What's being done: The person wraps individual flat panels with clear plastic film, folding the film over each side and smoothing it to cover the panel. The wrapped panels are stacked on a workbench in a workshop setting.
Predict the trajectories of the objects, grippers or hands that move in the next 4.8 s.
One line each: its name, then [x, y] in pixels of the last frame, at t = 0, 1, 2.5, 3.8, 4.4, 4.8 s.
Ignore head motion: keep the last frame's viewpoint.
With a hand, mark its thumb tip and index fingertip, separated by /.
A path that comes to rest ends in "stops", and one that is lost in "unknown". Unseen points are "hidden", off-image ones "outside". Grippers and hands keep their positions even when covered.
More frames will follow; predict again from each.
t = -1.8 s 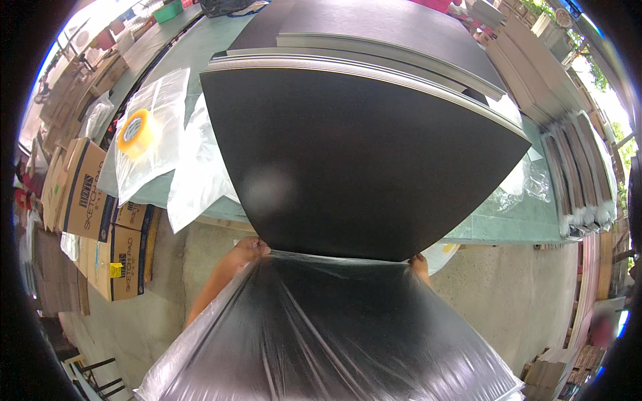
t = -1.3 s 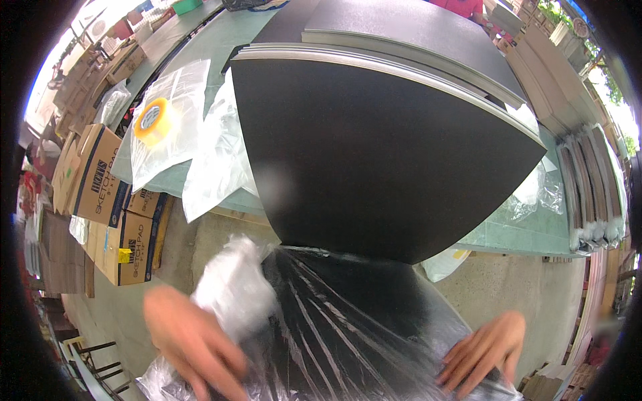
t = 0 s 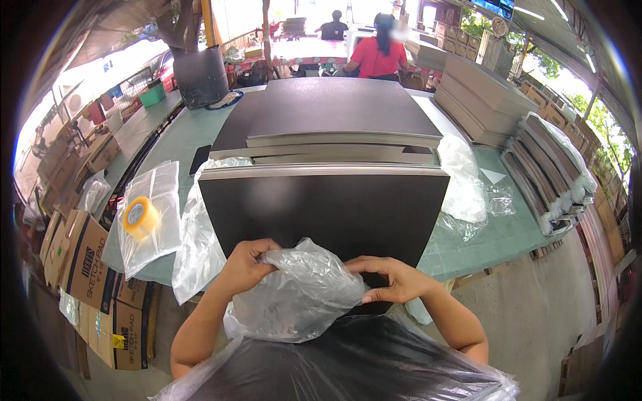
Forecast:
black and white flat panel: [326, 231] [326, 231] [326, 231] [326, 231] [326, 231] [322, 246]
clear plastic bag: [296, 291] [315, 286] [257, 285] [305, 298] [368, 283] [297, 218]
left hand: [279, 267]/[281, 260] [257, 304]/[259, 298] [330, 334]/[326, 313] [234, 279]/[230, 277] [266, 355]/[264, 345] [183, 216]/[181, 188]
right hand: [366, 302]/[348, 277] [419, 237]/[412, 241] [372, 320]/[372, 301] [406, 350]/[395, 350] [502, 188]/[511, 175] [446, 203]/[436, 175]

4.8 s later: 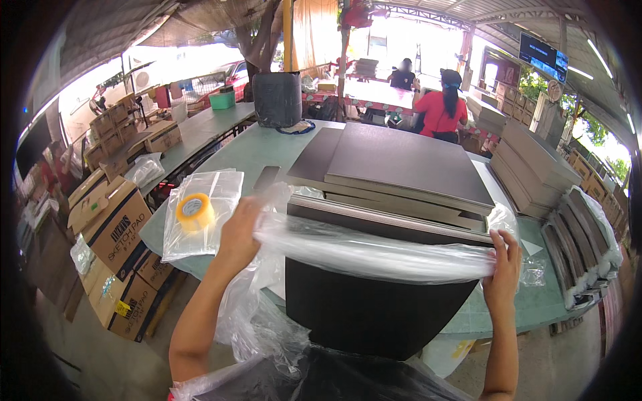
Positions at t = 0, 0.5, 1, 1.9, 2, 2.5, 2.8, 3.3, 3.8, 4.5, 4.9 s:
black and white flat panel: [373, 286] [378, 309] [353, 376] [354, 391] stops
clear plastic bag: [371, 256] [378, 296] [352, 382] [350, 393] stops
clear plastic bag: hidden hidden hidden [297, 341] [304, 341] [353, 329] [352, 332] [336, 325] [354, 324] [310, 315] [366, 323]
left hand: [259, 225]/[267, 200] [258, 265]/[268, 238] [286, 339]/[286, 337] [372, 341]/[372, 338] [374, 323]/[375, 320] [362, 304]/[357, 296] [348, 324]/[348, 310] [360, 343]/[355, 334] [361, 337]/[348, 330] [363, 355]/[359, 334] [369, 324]/[372, 324]
right hand: [492, 267]/[489, 242] [516, 304]/[517, 291] [414, 365]/[411, 363] [350, 359]/[351, 356] [351, 352]/[351, 348] [374, 338]/[373, 332] [382, 327]/[383, 334] [382, 326]/[386, 319] [386, 336]/[388, 335] [399, 345]/[403, 322] [393, 325]/[383, 331]

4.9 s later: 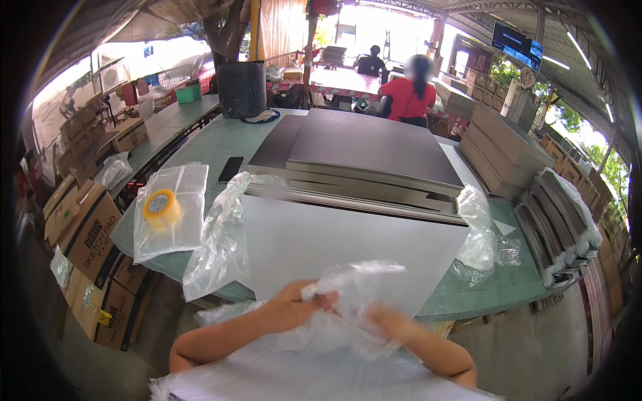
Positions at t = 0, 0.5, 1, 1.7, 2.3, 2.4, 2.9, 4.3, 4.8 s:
black and white flat panel: [346, 256] [346, 256] [346, 256] [346, 256] [346, 292] [347, 304] [334, 350] [326, 388] [326, 388]
clear plastic bag: [336, 311] [327, 355] [360, 315] [297, 269] [351, 269] [351, 292] [334, 352] [321, 392] [321, 392]
left hand: [338, 312]/[343, 312] [263, 383]/[278, 381] [273, 343]/[275, 330] [181, 215]/[177, 204] [206, 256]/[214, 227] [216, 275]/[224, 255] [267, 335]/[267, 329] [307, 295]/[306, 290] [343, 330]/[327, 325]
right hand: [365, 311]/[355, 318] [403, 344]/[401, 329] [454, 307]/[455, 293] [457, 277]/[458, 250] [478, 279]/[475, 266] [451, 299]/[448, 285] [397, 345]/[394, 344] [351, 345]/[346, 328] [349, 334]/[350, 333]

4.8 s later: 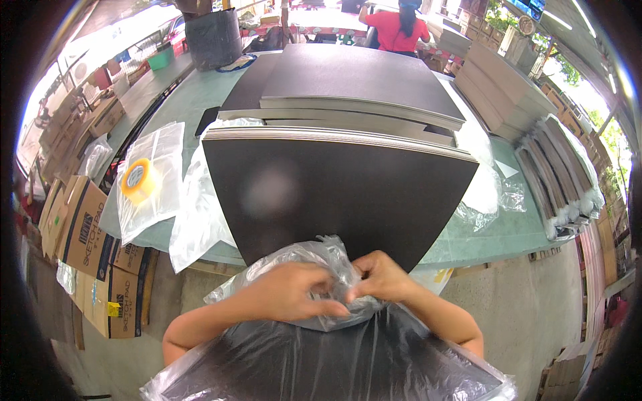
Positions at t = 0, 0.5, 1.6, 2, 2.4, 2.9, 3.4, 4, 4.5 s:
clear plastic bag: [301, 276] [335, 270] [333, 256] [340, 262] [251, 263] [288, 263] [331, 271] [325, 274] [308, 243]
left hand: [335, 292]/[317, 285] [284, 287]/[281, 289] [270, 252]/[263, 249] [297, 273]/[294, 272] [217, 207]/[208, 204] [312, 301]/[308, 289] [347, 297]/[344, 273] [259, 261]/[262, 252] [333, 309]/[336, 294]
right hand: [344, 293]/[345, 290] [436, 232]/[427, 237] [370, 279]/[368, 271] [370, 273]/[371, 285] [389, 318]/[401, 308] [340, 275]/[333, 274] [363, 277]/[349, 292] [404, 262]/[392, 275] [370, 299]/[375, 279]

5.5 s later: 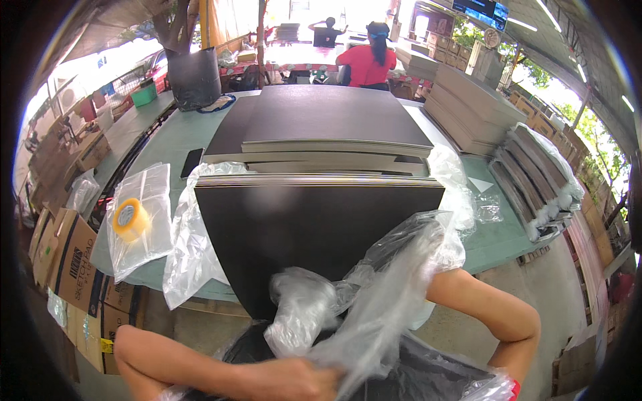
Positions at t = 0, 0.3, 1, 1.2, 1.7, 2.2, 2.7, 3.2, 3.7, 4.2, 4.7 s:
black and white flat panel: [316, 246] [316, 246] [316, 246] [316, 246] [315, 256] [319, 282] [330, 312] [295, 354] [310, 373] stops
clear plastic bag: [366, 301] [351, 301] [306, 316] [344, 296] [302, 231] [319, 262] [330, 312] [288, 353] [306, 376] stops
clear plastic bag: hidden hidden hidden hidden hidden hidden hidden [158, 308] [300, 323] [302, 308] [308, 297]
left hand: [295, 339]/[292, 325] [280, 334]/[277, 329] [220, 329]/[218, 329] [212, 345]/[211, 341] [186, 228]/[196, 187] [181, 278]/[186, 248] [246, 325]/[248, 325] [109, 282]/[114, 276] [296, 323]/[297, 315] [290, 287]/[286, 293] [294, 288]/[276, 299]
right hand: [411, 280]/[403, 264] [418, 262]/[408, 244] [424, 333]/[421, 319] [482, 184]/[489, 177] [452, 222]/[444, 187] [460, 257]/[452, 247] [395, 304]/[391, 307] [464, 352]/[425, 361] [345, 336]/[347, 327] [342, 331]/[334, 326] [342, 284]/[340, 281]

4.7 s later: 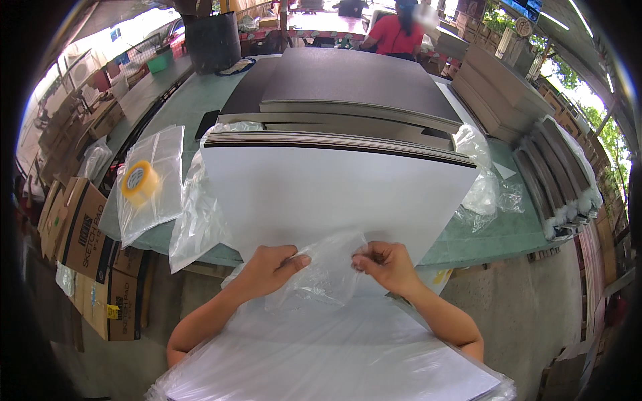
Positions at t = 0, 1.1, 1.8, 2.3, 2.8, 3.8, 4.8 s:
black and white flat panel: [336, 209] [336, 209] [336, 209] [336, 209] [336, 209] [336, 209] [338, 296]
clear plastic bag: [321, 271] [332, 277] [355, 296] [328, 308] [313, 266] [284, 226] [343, 299]
left hand: [307, 260]/[286, 270] [323, 283]/[316, 282] [325, 303]/[332, 290] [277, 304]/[278, 307] [242, 242]/[243, 227] [150, 193]/[149, 176] [210, 275]/[222, 270]
right hand: [358, 259]/[356, 256] [361, 259]/[352, 273] [348, 297]/[344, 275] [383, 338]/[375, 336] [437, 322]/[431, 312] [462, 233]/[453, 208] [454, 296]/[438, 286]

